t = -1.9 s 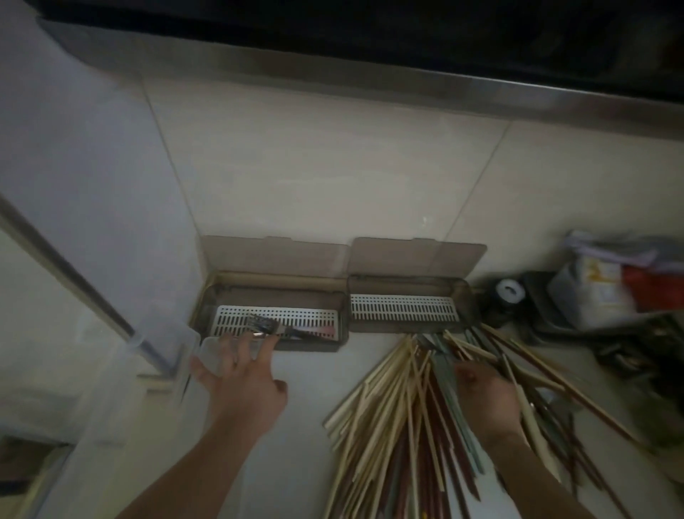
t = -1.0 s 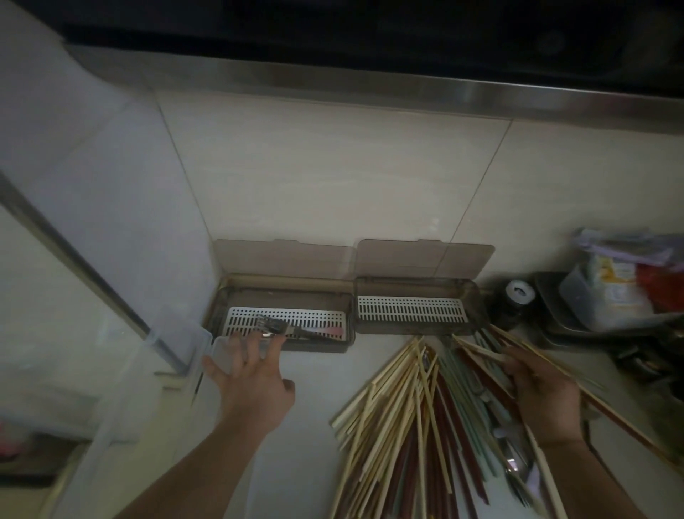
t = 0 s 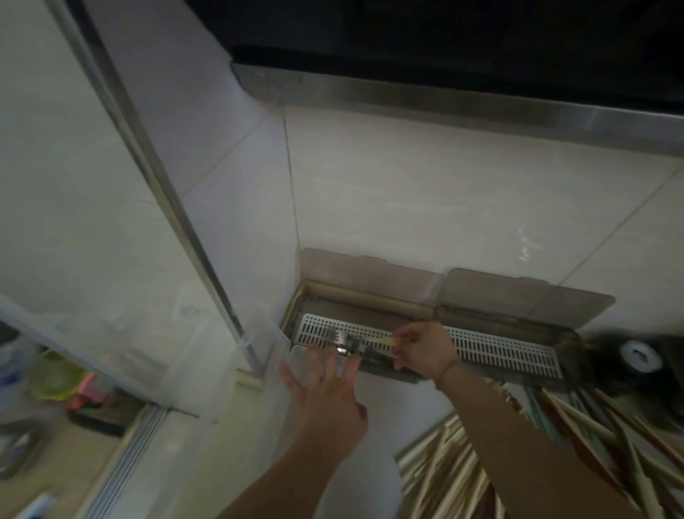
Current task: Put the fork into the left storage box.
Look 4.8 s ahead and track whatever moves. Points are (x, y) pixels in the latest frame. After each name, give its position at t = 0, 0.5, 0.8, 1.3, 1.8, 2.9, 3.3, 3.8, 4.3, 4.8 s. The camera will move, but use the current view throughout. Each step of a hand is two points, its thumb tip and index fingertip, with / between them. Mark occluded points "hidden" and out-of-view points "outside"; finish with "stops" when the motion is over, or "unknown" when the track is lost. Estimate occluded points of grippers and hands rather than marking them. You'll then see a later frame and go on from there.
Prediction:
small slim fork: (383, 342) (385, 357) (385, 357) (385, 357) (385, 357) hidden hidden hidden hidden hidden
steel fork: hidden hidden hidden (636, 499) (626, 488) (375, 342) stops
left hand: (359, 397)/(355, 346) (355, 422)/(349, 368) (359, 400)/(352, 349) stops
right hand: (399, 348)/(393, 346) (484, 387)/(481, 385) outside/(602, 515) (585, 486)/(583, 507) (575, 481)/(578, 487) (392, 344)/(375, 337) (406, 350)/(389, 336) (584, 485)/(578, 475) outside outside/(569, 513)

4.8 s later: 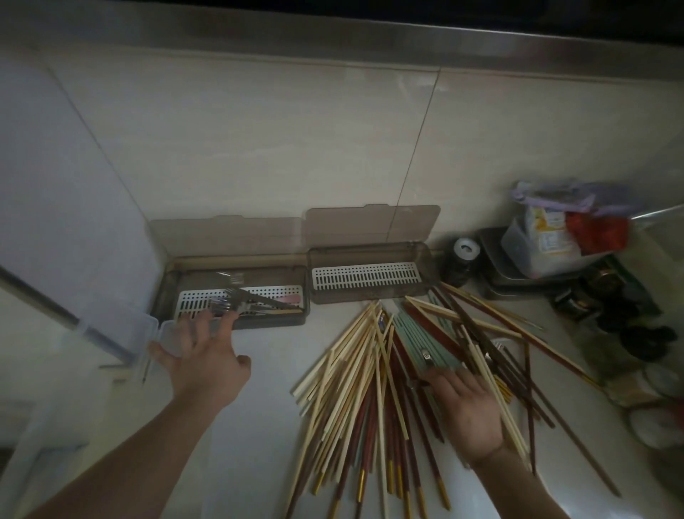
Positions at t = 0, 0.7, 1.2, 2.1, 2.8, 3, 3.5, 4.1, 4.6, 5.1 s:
steel table knife: (430, 387) (322, 289) (268, 280) (263, 287) stops
large steel fork: (441, 395) (441, 395) (441, 395) (441, 395) (441, 395) (441, 387) (434, 377) (444, 392) (395, 291) (271, 268)
right hand: (440, 392)/(424, 378) (342, 328)/(341, 292) (277, 276)/(270, 285) (334, 289)/(320, 285) (458, 404)/(458, 415) (446, 416)/(448, 410) (437, 377)/(439, 387) (442, 376)/(439, 378) (424, 283)/(405, 295) (294, 278)/(280, 269)

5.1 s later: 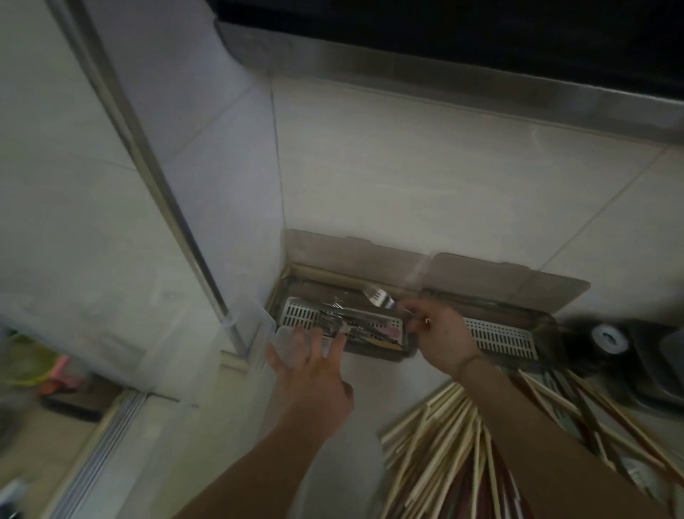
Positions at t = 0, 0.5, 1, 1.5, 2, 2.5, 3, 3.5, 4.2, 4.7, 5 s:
large steel fork: (398, 307) (353, 324) (354, 328) (354, 328) (354, 328) (354, 328) (354, 328) (354, 328) hidden hidden hidden
shiny steel fork: (662, 505) (662, 505) (662, 505) (662, 505) (662, 505) outside (604, 509) (486, 379) (354, 320) (359, 325) (356, 327)
bunch of red, green and tan chopsticks: (577, 423) (577, 423) (577, 423) (577, 423) (604, 477) stops
left hand: (344, 375)/(340, 322) (342, 380)/(339, 330) (339, 392)/(336, 339) (342, 378)/(340, 334) (342, 379)/(339, 334) (343, 380)/(340, 334) (343, 378)/(339, 331) (349, 378)/(344, 328) (345, 374)/(339, 324) stops
right hand: (413, 321)/(398, 306) (379, 332)/(360, 323) (480, 397)/(471, 388) outside outside (579, 506)/outside (569, 477)/(573, 508) (492, 403)/(492, 417) (379, 317)/(369, 308) (397, 331)/(390, 329) (515, 402)/(502, 393)

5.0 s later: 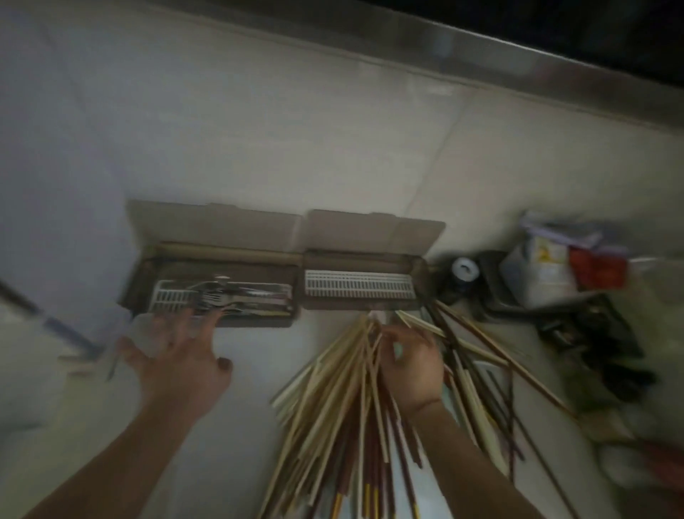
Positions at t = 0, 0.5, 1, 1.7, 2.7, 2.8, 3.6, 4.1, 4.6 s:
small thin metal utensil: (519, 350) (519, 350) (519, 350) hidden (490, 348) (497, 352) (253, 283) (232, 296) (246, 301)
bunch of red, green and tan chopsticks: (465, 375) (465, 390) (465, 390) (466, 387) (471, 392) (444, 372) stops
right hand: (389, 340)/(381, 335) (475, 364)/(466, 369) (480, 374)/(474, 363) (481, 358)/(477, 358) (503, 357)/(500, 360) (511, 358)/(508, 360) (274, 290)/(261, 288) (257, 296)/(242, 297) (271, 317)/(286, 310)

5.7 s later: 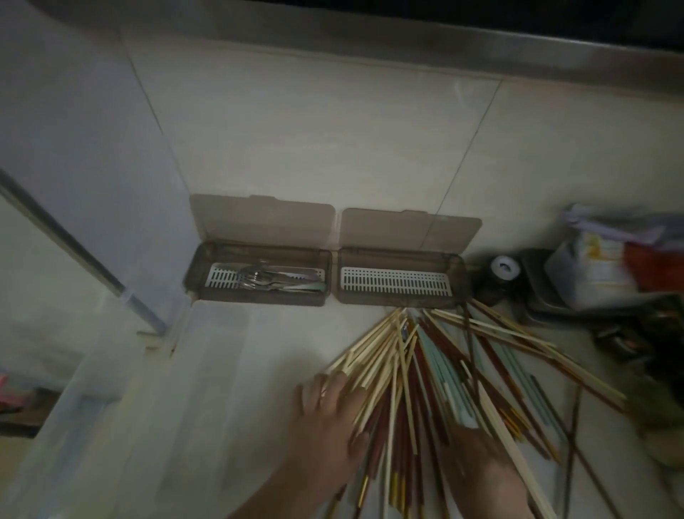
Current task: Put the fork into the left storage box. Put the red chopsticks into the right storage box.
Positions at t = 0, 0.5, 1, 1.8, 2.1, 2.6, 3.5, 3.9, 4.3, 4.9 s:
smoky lidded storage box: (399, 279) (399, 279) (399, 279) (399, 279) (399, 279) (399, 279) (399, 279) (399, 279) (403, 280) (419, 301)
bunch of mostly pale wooden chopsticks: (363, 391) (362, 389) (338, 388) (337, 375) (333, 374) (333, 379) (335, 380) (332, 381) (330, 382) (335, 399)
bunch of red, green and tan chopsticks: (486, 396) (499, 390) (509, 376) (508, 387) (501, 394) (501, 393) (506, 406) (491, 405) (475, 405) (497, 417)
left hand: (366, 441)/(360, 399) (421, 476)/(407, 409) (358, 479)/(368, 400) (355, 449)/(362, 383) (364, 420)/(360, 364) (387, 439)/(381, 381) (386, 425)/(380, 372) (379, 425)/(375, 379) (377, 433)/(359, 363) (364, 447)/(367, 380)
right hand: (442, 458)/(446, 436) (445, 417)/(447, 392) (463, 381)/(465, 347) (457, 436)/(466, 389) (425, 454)/(415, 401) (486, 331)/(485, 308) (483, 346)/(483, 331) (486, 348)/(482, 336) (450, 318)/(427, 300) (466, 356)/(458, 350)

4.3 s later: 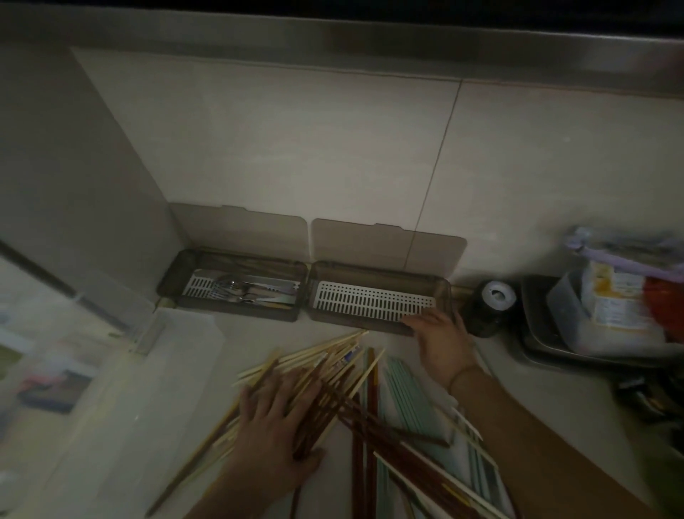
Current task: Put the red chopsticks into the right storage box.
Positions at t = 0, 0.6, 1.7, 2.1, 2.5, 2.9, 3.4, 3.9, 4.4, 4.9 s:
smoky lidded storage box: (378, 301) (386, 327) stops
red chopstick with gold end: hidden hidden hidden hidden (276, 504) (296, 502) (384, 320) (371, 320) (384, 325) (384, 325)
bunch of mostly pale wooden chopsticks: (283, 407) (282, 427) (301, 399) (301, 399) (280, 419) (275, 423) (282, 417) (282, 417) (277, 430) (270, 440)
bunch of red, green and tan chopsticks: (438, 455) (454, 475) (445, 451) stops
left hand: (321, 471)/(317, 389) (303, 485)/(318, 410) (338, 340)/(333, 343) (334, 340)/(332, 334) (299, 368)/(306, 356) (281, 397)/(288, 386) (319, 348)/(320, 334) (302, 381)/(308, 357) (299, 457)/(297, 452) outside/(367, 512)
right hand: (427, 348)/(405, 326) (428, 397)/(424, 388) (421, 333)/(409, 319) (409, 323)/(401, 321) (330, 457)/(325, 451) (320, 460)/(317, 461) (432, 320)/(436, 325) (404, 328)/(402, 330) (346, 473)/(350, 467) (439, 506)/(437, 507)

